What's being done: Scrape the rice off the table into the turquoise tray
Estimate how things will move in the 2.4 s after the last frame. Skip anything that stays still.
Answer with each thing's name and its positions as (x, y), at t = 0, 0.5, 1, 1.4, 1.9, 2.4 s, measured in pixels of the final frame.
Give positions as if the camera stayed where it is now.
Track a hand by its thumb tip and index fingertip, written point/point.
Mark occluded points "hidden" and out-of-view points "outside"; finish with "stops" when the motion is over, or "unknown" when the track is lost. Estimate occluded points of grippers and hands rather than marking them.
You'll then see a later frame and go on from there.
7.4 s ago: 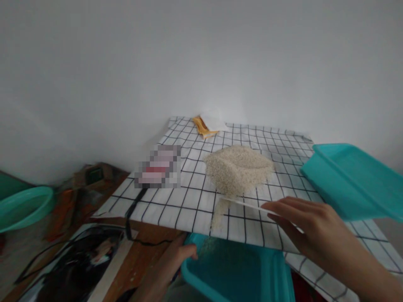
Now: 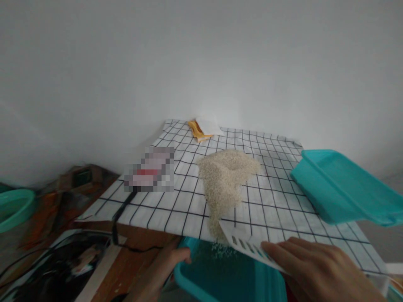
white slotted plastic scraper: hidden hidden (295, 174) (273, 174) (249, 212) (244, 235)

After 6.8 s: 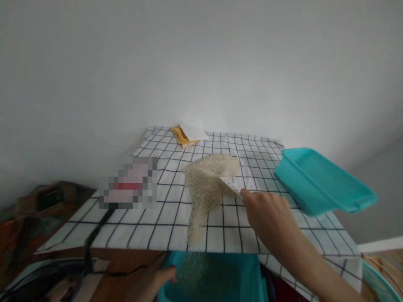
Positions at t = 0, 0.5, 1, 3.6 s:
white slotted plastic scraper: (234, 187) (225, 221) (233, 218) (228, 189)
right hand: (253, 201)/(247, 206) (247, 244)/(233, 230) (258, 227)/(243, 228) (247, 194)/(244, 200)

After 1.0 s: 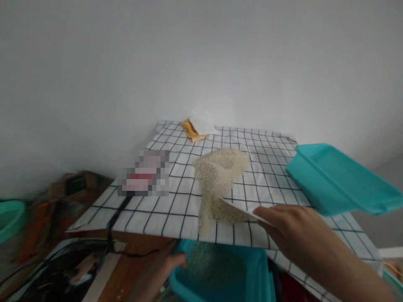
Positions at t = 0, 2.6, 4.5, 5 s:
white slotted plastic scraper: (242, 211) (238, 183) (273, 238) (256, 241)
pile of white rice: (219, 180) (215, 178) (215, 189) (213, 189)
right hand: (269, 222)/(253, 222) (258, 189)/(253, 195) (304, 238)/(280, 232) (295, 244)/(270, 249)

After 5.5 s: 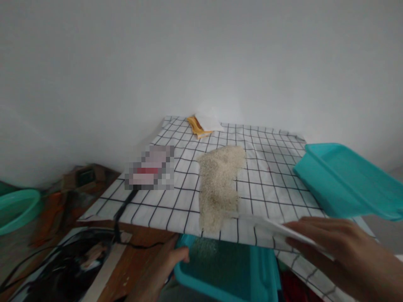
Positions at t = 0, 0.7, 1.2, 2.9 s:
white slotted plastic scraper: (271, 226) (259, 214) hidden (224, 221)
turquoise plastic tray: (227, 269) (225, 268) (225, 269) (216, 265)
pile of white rice: (220, 183) (219, 183) hidden (220, 173)
left hand: (185, 257)/(190, 251) (183, 256)/(187, 250) (185, 255)/(188, 249) (172, 251)/(172, 253)
right hand: (292, 240)/(276, 239) (291, 220)/(269, 220) unknown

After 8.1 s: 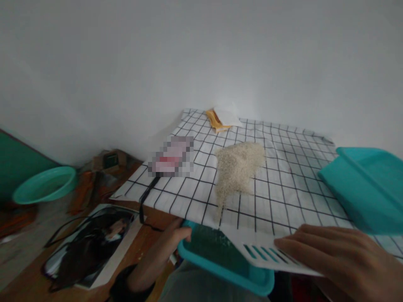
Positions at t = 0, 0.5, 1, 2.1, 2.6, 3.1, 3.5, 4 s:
white slotted plastic scraper: (263, 251) (256, 251) (250, 251) (272, 232) (244, 227) (229, 216) (229, 238) (239, 237)
turquoise plastic tray: (227, 256) (227, 257) (227, 261) (225, 261) (218, 256) (215, 253) (216, 256) (218, 258)
left hand: (190, 237)/(189, 239) (189, 242)/(188, 241) (189, 243)/(188, 243) (187, 243)/(187, 242) (179, 243)/(179, 241) (176, 242)/(178, 242) (180, 239)/(182, 236) (183, 241)/(183, 240)

